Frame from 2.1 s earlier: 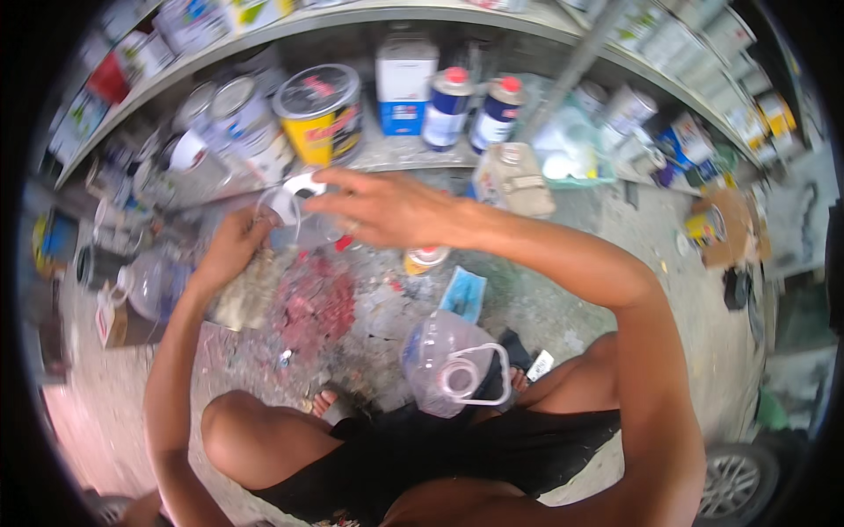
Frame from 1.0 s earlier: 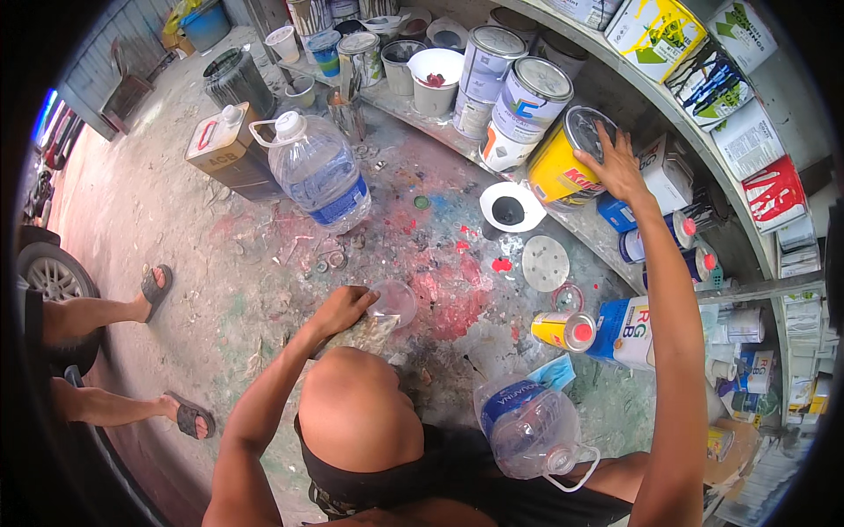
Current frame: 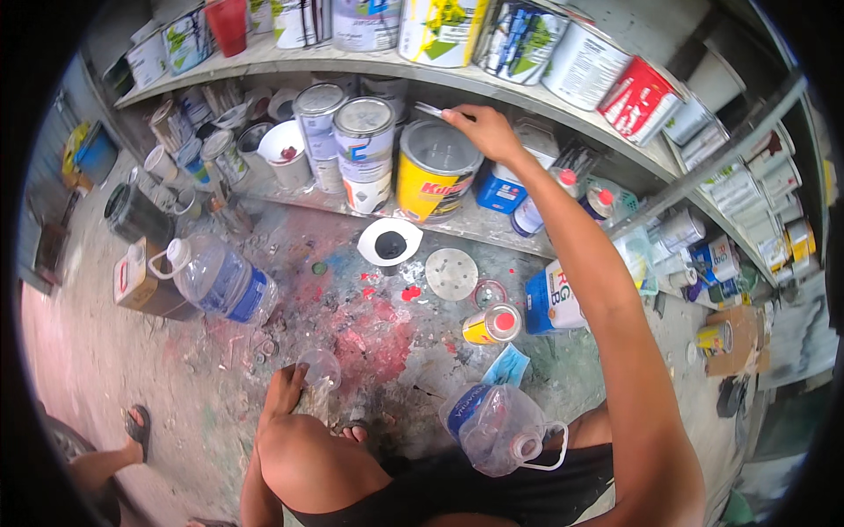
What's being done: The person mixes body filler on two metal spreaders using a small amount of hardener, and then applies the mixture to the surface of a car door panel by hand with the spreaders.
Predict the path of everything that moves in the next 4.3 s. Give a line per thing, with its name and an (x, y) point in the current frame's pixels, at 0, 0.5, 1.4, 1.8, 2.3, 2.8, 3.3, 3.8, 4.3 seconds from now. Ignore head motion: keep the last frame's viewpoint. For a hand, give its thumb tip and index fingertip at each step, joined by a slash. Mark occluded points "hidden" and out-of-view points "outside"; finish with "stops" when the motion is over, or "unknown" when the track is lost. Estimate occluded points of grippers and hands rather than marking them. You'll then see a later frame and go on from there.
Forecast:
metal spreader smeared with filler: (311, 399) (294, 397) (308, 386) (279, 399) (285, 379) (297, 368) (352, 323) (408, 283) (451, 242)
clear plastic cup: (318, 370) (312, 367) (337, 355) (304, 371) (306, 344) (336, 315) (390, 273) (433, 256) hidden
large yellow can: (437, 171) (437, 171) (437, 171) (437, 171) (437, 171) (446, 168) (423, 192) (429, 184) (455, 160)
round lid of the large can: (435, 112) (504, 143) (569, 372) stops
dark cup with white paper strainer: (390, 245) (390, 245) (390, 245) (356, 235) (326, 227) stops
left hand: (303, 367)/(303, 375) (298, 368)/(292, 375) (313, 358)/(314, 371) (283, 368)/(285, 384) (283, 346)/(290, 358) (305, 313)/(311, 330) (361, 272)/(362, 286) (414, 243)/(406, 247) (448, 210)/(439, 215)
right hand: (449, 113)/(451, 117) (532, 149)/(534, 145) (458, 257)/(465, 263) (374, 233)/(378, 228) (354, 217)/(369, 221) (462, 122)/(469, 123) (452, 149)/(447, 146) (452, 140)/(446, 141) (463, 116)/(459, 122)

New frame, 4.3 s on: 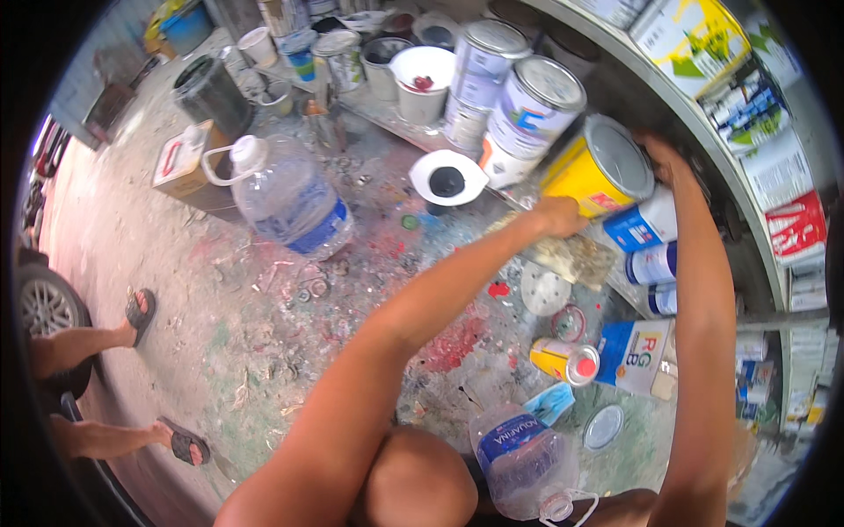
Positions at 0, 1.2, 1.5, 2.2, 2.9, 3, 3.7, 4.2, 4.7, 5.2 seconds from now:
metal spreader smeared with filler: (570, 257) (501, 277) (477, 292) (459, 309) (462, 307) (462, 305) (460, 309) (462, 312) (460, 310) (455, 309)
clear plastic cup: hidden (535, 257) (530, 264) (505, 276) (513, 272) stops
large yellow can: (597, 170) (596, 179) (598, 185) (571, 197) (555, 219) (557, 220) (552, 234) stops
left hand: (584, 223)/(569, 222) (519, 241)/(515, 247) (512, 251)/(507, 261) (498, 272)/(494, 279) (485, 278)/(489, 282) (486, 277)/(491, 281) (495, 279)/(492, 284) (493, 273)/(490, 282) (483, 281)/(489, 285) (490, 278)/(488, 284)
right hand: (632, 133)/(623, 136) (635, 139)/(627, 131) (640, 151)/(634, 143) (618, 169)/(619, 155) (612, 189)/(604, 175) (609, 192)/(602, 180) (606, 202)/(597, 189) stops

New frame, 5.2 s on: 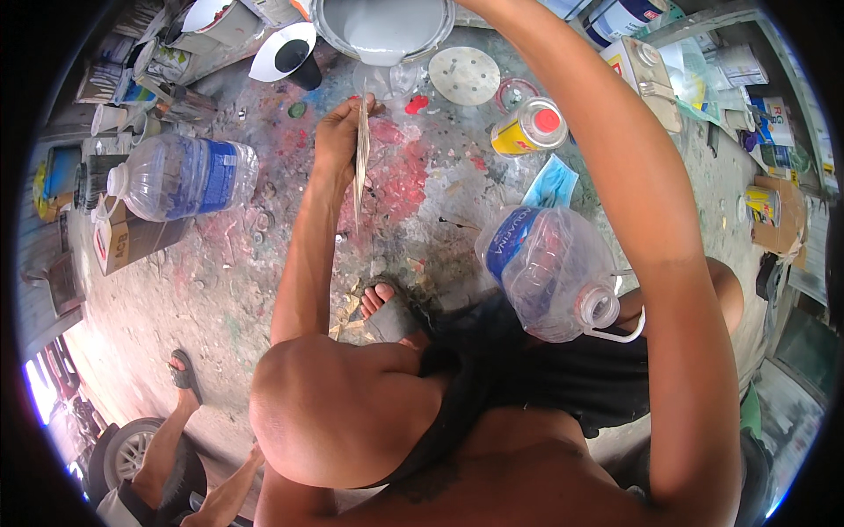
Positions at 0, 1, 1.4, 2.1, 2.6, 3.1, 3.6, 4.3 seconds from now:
metal spreader smeared with filler: (361, 149) (350, 143) (350, 148) (334, 145) (262, 97) (230, 135) (326, 210) (249, 264)
clear plastic cup: (390, 79) (387, 76) (385, 77) (379, 79) (374, 73) (334, 35) (362, 126) (360, 130)
large yellow can: (382, 18) (382, 15) (381, 19) (376, 19) (377, 6) outside outside outside
left hand: (371, 98)/(378, 105) (369, 86)/(372, 96) (370, 89)/(373, 99) (365, 83)/(369, 93) (299, 57)/(340, 50) (261, 85)/(285, 61) (335, 150)/(339, 165) (269, 201)/(278, 203)
right hand: outside outside outside outside outside outside outside (685, 230)/(659, 227)

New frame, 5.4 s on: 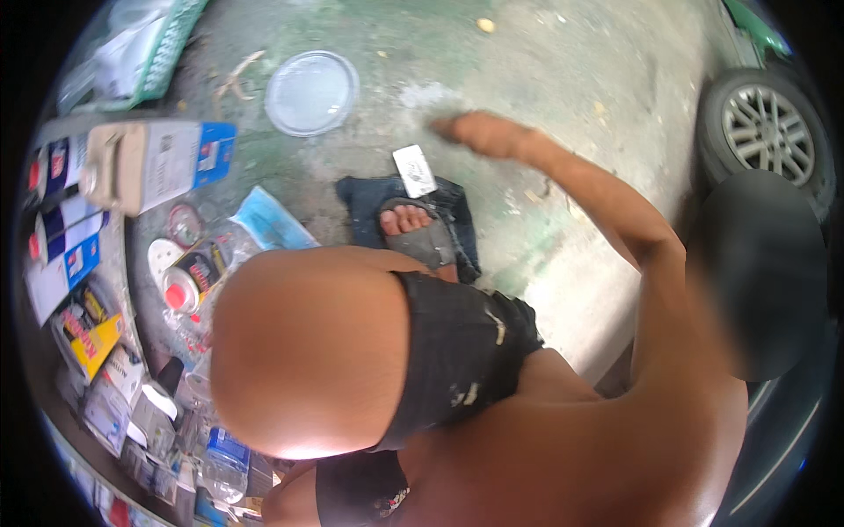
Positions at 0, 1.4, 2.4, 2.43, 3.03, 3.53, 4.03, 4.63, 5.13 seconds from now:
metal spreader smeared with filler: hidden (272, 420) (246, 303) (243, 309) (283, 473) (280, 456) (280, 471) (280, 463) (272, 463)
round lid of the large can: (311, 94) (260, 120) (80, 399) (82, 407) (73, 374) (79, 393) (79, 393) hidden hidden
small yellow can: (195, 275) (195, 275) (187, 275) (181, 287) (220, 463) (227, 437) (248, 438) (241, 425) (239, 421)
red screw cap: (175, 295) (175, 295) (172, 297) (166, 311) (210, 489) (217, 466) (238, 486) (229, 469) (226, 446)
left hand: (228, 394)/(233, 385) (260, 386)/(260, 369) (214, 276)/(172, 267) (208, 286)/(169, 278) (234, 458)/(210, 454) (242, 423)/(222, 441) (269, 436)/(234, 436) (263, 423)/(230, 425) (262, 422)/(225, 422)
right hand: (455, 142)/(442, 134) (276, 65)/(280, 69) unknown

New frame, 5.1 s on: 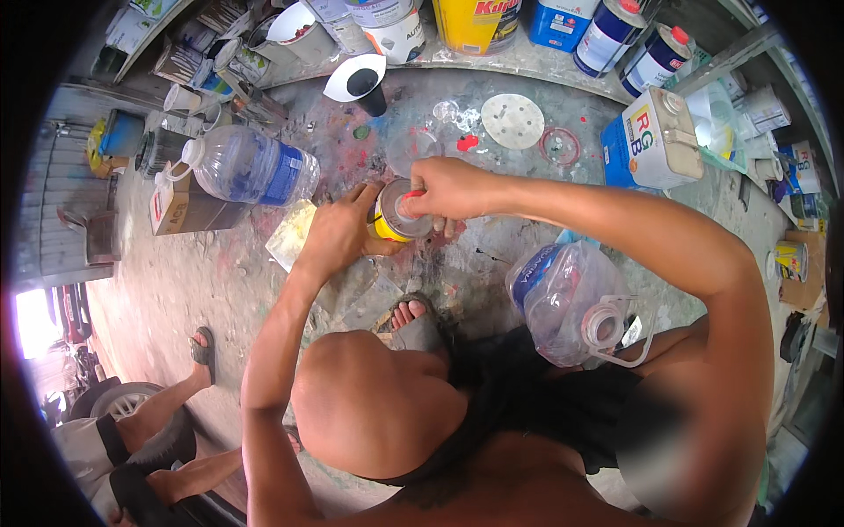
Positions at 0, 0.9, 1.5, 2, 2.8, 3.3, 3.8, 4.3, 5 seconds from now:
metal spreader smeared with filler: (316, 257) (304, 232) (304, 213) (309, 246) (506, 217) (433, 253) (359, 234) (187, 416) hidden
clear plastic cup: (414, 150) (414, 150) (414, 150) (414, 150) (414, 150) (414, 150) (394, 178) (178, 307) (123, 473)
small yellow can: (400, 212) (366, 187) (363, 180) (357, 182) (574, 170) (535, 171) (536, 183) (532, 176) (532, 176)
red screw cap: (414, 200) (513, 149) (532, 147) (481, 152) (584, 156) (572, 160) (559, 164) (547, 168) (547, 168)
left hand: (396, 244)/(380, 187) (379, 203)/(348, 177) (379, 195)/(346, 167) (375, 205)/(350, 169) (575, 199)/(547, 153) (459, 177)/(450, 169) (378, 173)/(379, 172) (136, 343)/(144, 329) unknown
right hand: (409, 215)/(423, 203) (524, 155)/(511, 143) (546, 153)/(537, 139) (489, 166)/(479, 148) (578, 151)/(602, 156) (551, 164)/(555, 148) (556, 179)/(562, 165) (605, 218)/(614, 223) (767, 421)/(766, 415)

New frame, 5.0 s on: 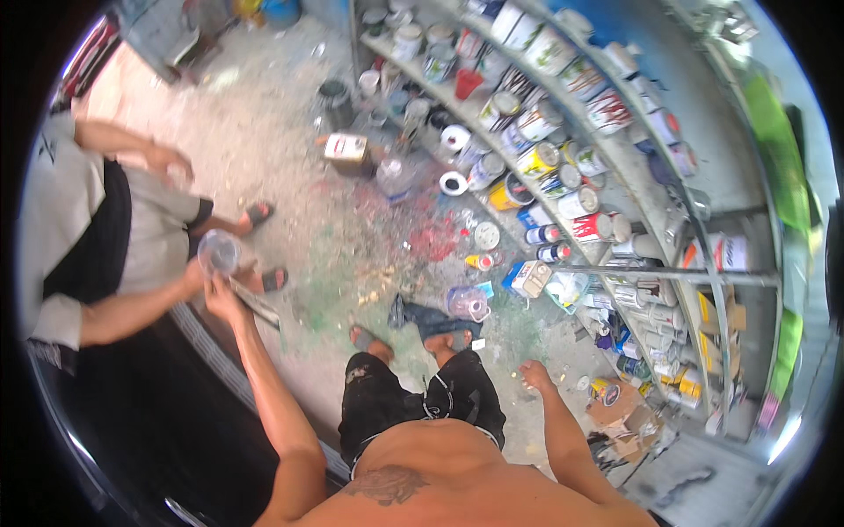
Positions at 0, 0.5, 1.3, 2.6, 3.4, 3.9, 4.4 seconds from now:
metal spreader smeared with filler: (256, 304) (215, 275) (269, 397) (193, 7) (135, 29) (105, 59) hidden
dark metal spreader: hidden hidden hidden outside (131, 26) (103, 51) hidden
clear plastic cup: (219, 253) (184, 219) (113, 160) hidden hidden hidden hidden
left hand: (221, 271)/(218, 260) (171, 242)/(174, 235) (257, 373)/(262, 383) (150, 26)/(174, 14) (118, 38)/(124, 41) (98, 64)/(99, 66) unknown
right hand: (519, 366)/(521, 370) (457, 333)/(458, 335) (365, 151)/(377, 156) (191, 5)/(193, 10) (133, 28)/(134, 31) (106, 43)/(105, 50) unknown

